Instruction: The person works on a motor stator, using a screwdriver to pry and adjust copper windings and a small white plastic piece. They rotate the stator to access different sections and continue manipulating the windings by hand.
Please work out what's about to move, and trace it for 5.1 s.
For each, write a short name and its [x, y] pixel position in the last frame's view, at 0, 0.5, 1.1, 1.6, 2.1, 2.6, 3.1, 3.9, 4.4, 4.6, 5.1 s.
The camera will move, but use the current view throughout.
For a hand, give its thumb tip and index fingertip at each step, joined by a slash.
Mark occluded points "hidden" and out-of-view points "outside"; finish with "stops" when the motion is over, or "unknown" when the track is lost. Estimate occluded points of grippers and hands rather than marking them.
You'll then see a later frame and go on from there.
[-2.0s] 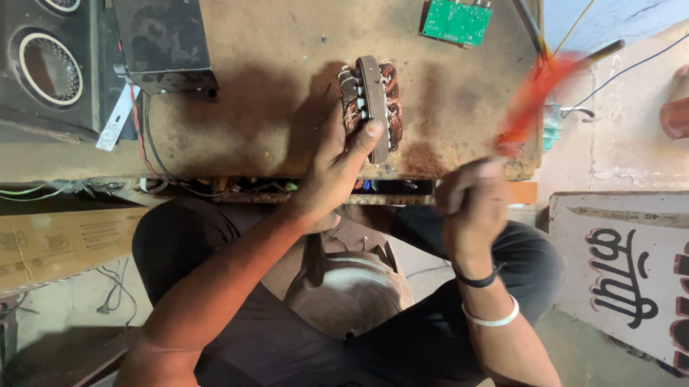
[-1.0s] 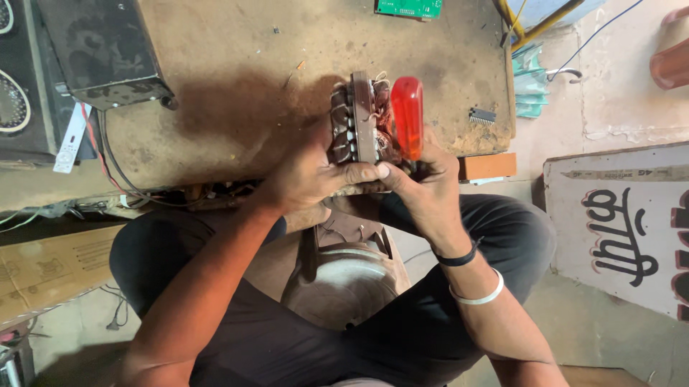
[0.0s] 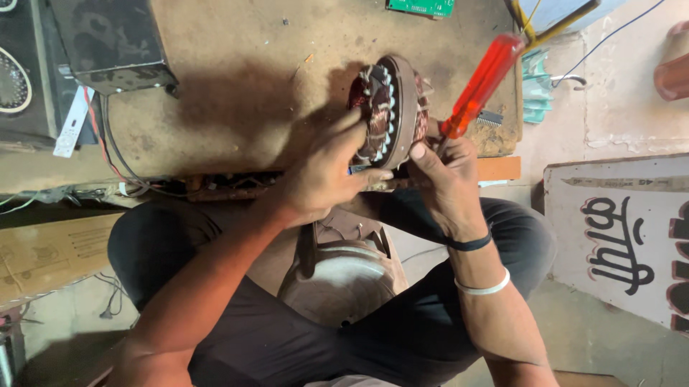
copper-wound motor stator: [390, 112] [401, 104] [390, 108] [390, 107] [375, 112] [371, 86] [336, 86] [340, 89] [339, 90] [341, 88] [336, 93]
red-handled screwdriver: [465, 110] [476, 104] [461, 108] [447, 112] [419, 138] [453, 94] [391, 121] [392, 121] [518, 123] [384, 146] [449, 120]
left hand: [388, 177]/[392, 124] [377, 144]/[383, 116] [374, 150]/[378, 125] [361, 146]/[366, 115] [359, 147]/[370, 112] [382, 136]/[375, 90] [344, 105]/[352, 84] [348, 111]/[353, 77] [346, 115]/[356, 82] [352, 108]/[355, 87] [323, 98]/[349, 78]
right hand: [416, 148]/[408, 128] [439, 131]/[426, 140] [425, 139]/[409, 137] [415, 146]/[403, 152] [396, 151]/[397, 141] [445, 118]/[432, 117] [396, 152]/[384, 146] [404, 152]/[392, 166] [471, 166]/[436, 183] [400, 175]/[390, 194] [437, 162]/[415, 187]

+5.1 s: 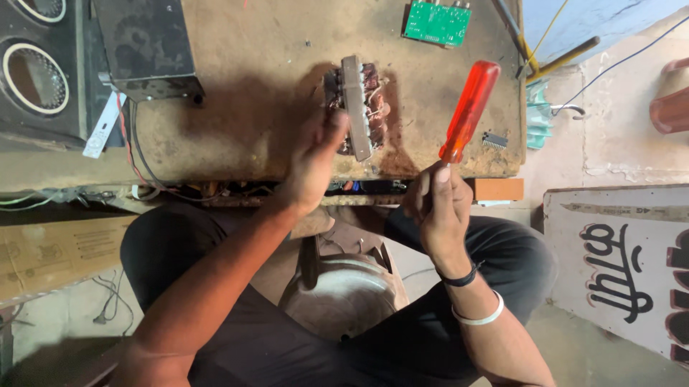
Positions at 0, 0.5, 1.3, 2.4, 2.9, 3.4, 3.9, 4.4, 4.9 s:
copper-wound motor stator: [355, 108] [364, 110] [360, 101] [366, 114] [365, 98] [371, 95] [381, 104] [374, 99] [381, 114]
red-handled screwdriver: [458, 138] [487, 210] [427, 144] [415, 142] [450, 159] [502, 164] [417, 146] [403, 155] [567, 257]
left hand: [344, 111]/[367, 94] [359, 119]/[376, 123] [357, 105]/[377, 105] [388, 119]/[387, 122] [388, 136]/[391, 118] [394, 140]/[400, 115] [398, 144]/[400, 120] [393, 114]/[393, 122] [388, 114]/[395, 119]
right hand: [445, 176]/[423, 199] [454, 205]/[431, 194] [415, 177]/[400, 190] [408, 165]/[392, 182] [430, 189]/[421, 195] [453, 188]/[427, 193] [416, 179]/[404, 186] [399, 178]/[391, 193] [446, 205]/[439, 210]

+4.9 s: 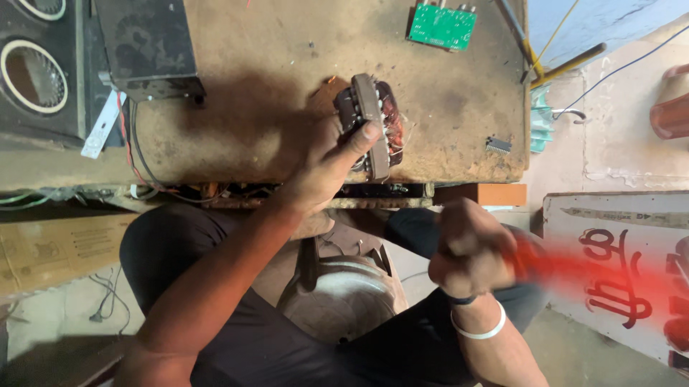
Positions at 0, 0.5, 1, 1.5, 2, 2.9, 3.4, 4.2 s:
copper-wound motor stator: [370, 124] [380, 120] [360, 121] [355, 111] [358, 105] [382, 127] [387, 120] [381, 115]
red-handled screwdriver: [549, 269] [436, 162] [419, 154] [411, 163] [404, 159] [591, 281] [424, 154] [422, 148]
left hand: [376, 125]/[385, 129] [386, 125]/[391, 130] [378, 132]/[385, 122] [358, 97]/[367, 71] [401, 147]/[392, 115] [397, 163]/[396, 150] [399, 147]/[401, 144] [397, 159]/[398, 123]
right hand: [433, 215]/[427, 219] [427, 206]/[418, 216] [406, 181]/[397, 189] [402, 189]/[393, 191] [399, 184]/[393, 169] [531, 255]/[488, 248] [435, 186]/[420, 204] [428, 182]/[406, 193]

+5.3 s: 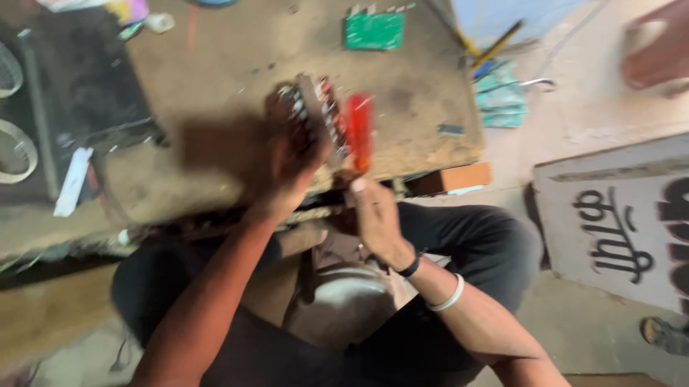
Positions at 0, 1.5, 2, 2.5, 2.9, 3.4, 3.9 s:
copper-wound motor stator: [309, 118] [308, 127] [304, 125] [296, 127] [287, 128] [296, 130] [290, 123]
red-handled screwdriver: [361, 153] [353, 166] [322, 174] [329, 191] [397, 138] [369, 148] [353, 157]
left hand: [328, 136]/[317, 99] [305, 127]/[323, 112] [257, 107]/[320, 106] [271, 115]/[301, 99] [263, 118]/[292, 96] [272, 116]/[299, 103] [306, 144]/[309, 130]
right hand: [365, 183]/[356, 195] [345, 190]/[339, 192] [329, 190]/[342, 202] [335, 207]/[337, 208] [401, 160]/[383, 184] [360, 172]/[353, 201] [351, 181]/[347, 206]

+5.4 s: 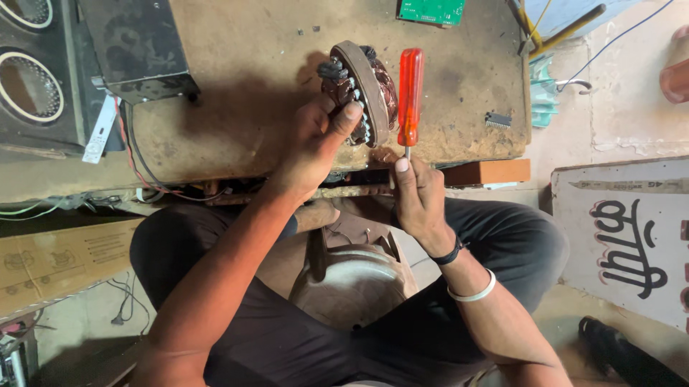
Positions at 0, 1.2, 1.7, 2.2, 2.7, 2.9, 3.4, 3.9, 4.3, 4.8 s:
copper-wound motor stator: [360, 92] [381, 102] [387, 110] [386, 107] [388, 105] [391, 101] [419, 102] [425, 104] [422, 104] [423, 99]
red-handled screwdriver: [408, 129] [451, 221] [484, 192] [468, 220] [466, 222] [484, 208] [452, 117] [495, 131] [467, 136] [488, 128]
left hand: [359, 104]/[368, 112] [379, 120]/[388, 120] [383, 127]/[390, 136] [385, 124]/[397, 118] [387, 123]/[400, 120] [398, 143]/[399, 117] [408, 162]/[423, 113] [429, 157]/[392, 59] [427, 154]/[392, 60] [418, 153]/[399, 81]
right hand: [402, 158]/[381, 156] [414, 157]/[418, 152] [447, 130]/[446, 119] [423, 163]/[422, 159] [425, 162]/[424, 155] [440, 149]/[446, 142] [433, 148]/[418, 156] [464, 153]/[438, 168] [443, 164]/[428, 188] [462, 156]/[441, 174]

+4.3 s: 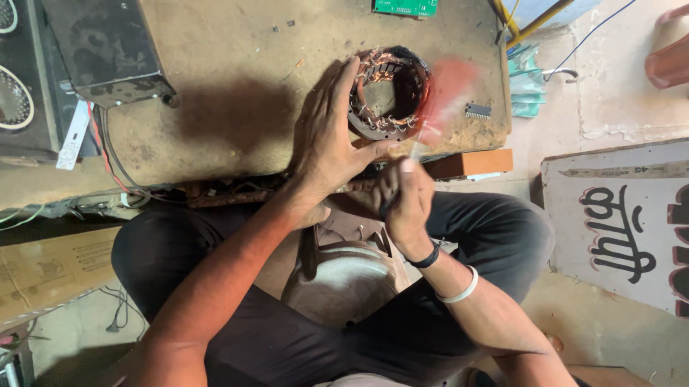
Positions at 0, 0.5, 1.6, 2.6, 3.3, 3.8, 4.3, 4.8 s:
copper-wound motor stator: [389, 94] [384, 89] [400, 83] stops
red-handled screwdriver: [433, 124] [457, 116] [454, 89] [449, 94] [447, 95] [449, 97] [428, 92] [445, 86]
left hand: [397, 144]/[353, 49] [387, 144]/[360, 70] [384, 124]/[380, 118] [382, 138]/[378, 130] [393, 119]/[386, 113] [400, 117]/[395, 99] [354, 105]/[346, 98] [333, 44]/[325, 48]
right hand: [410, 153]/[398, 179] [432, 145]/[413, 165] [431, 122]/[423, 128] [420, 126]/[415, 126] [418, 127]/[419, 129] [420, 129]/[417, 129] [407, 132]/[414, 133] [432, 125]/[441, 118]

